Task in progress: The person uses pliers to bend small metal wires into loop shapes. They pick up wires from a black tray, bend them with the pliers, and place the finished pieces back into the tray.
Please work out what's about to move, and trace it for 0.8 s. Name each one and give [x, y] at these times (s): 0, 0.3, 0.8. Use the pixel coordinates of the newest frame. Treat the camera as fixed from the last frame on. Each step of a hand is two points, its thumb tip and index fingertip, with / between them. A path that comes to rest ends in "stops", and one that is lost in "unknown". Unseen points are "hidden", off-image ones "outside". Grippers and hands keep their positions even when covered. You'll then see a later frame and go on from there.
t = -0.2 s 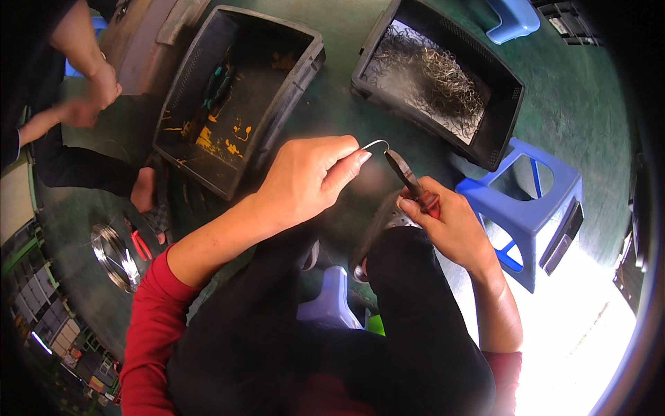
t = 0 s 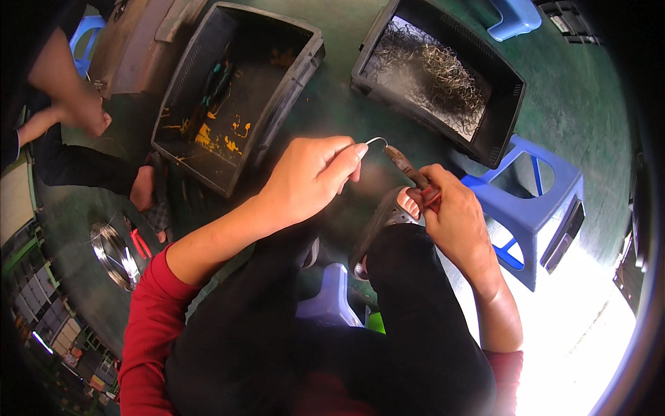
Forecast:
left hand: [361, 149]/[345, 176] [362, 143]/[353, 180] [362, 145]/[365, 149]
right hand: [421, 194]/[425, 178] [436, 184]/[435, 162] [427, 193]/[429, 175]

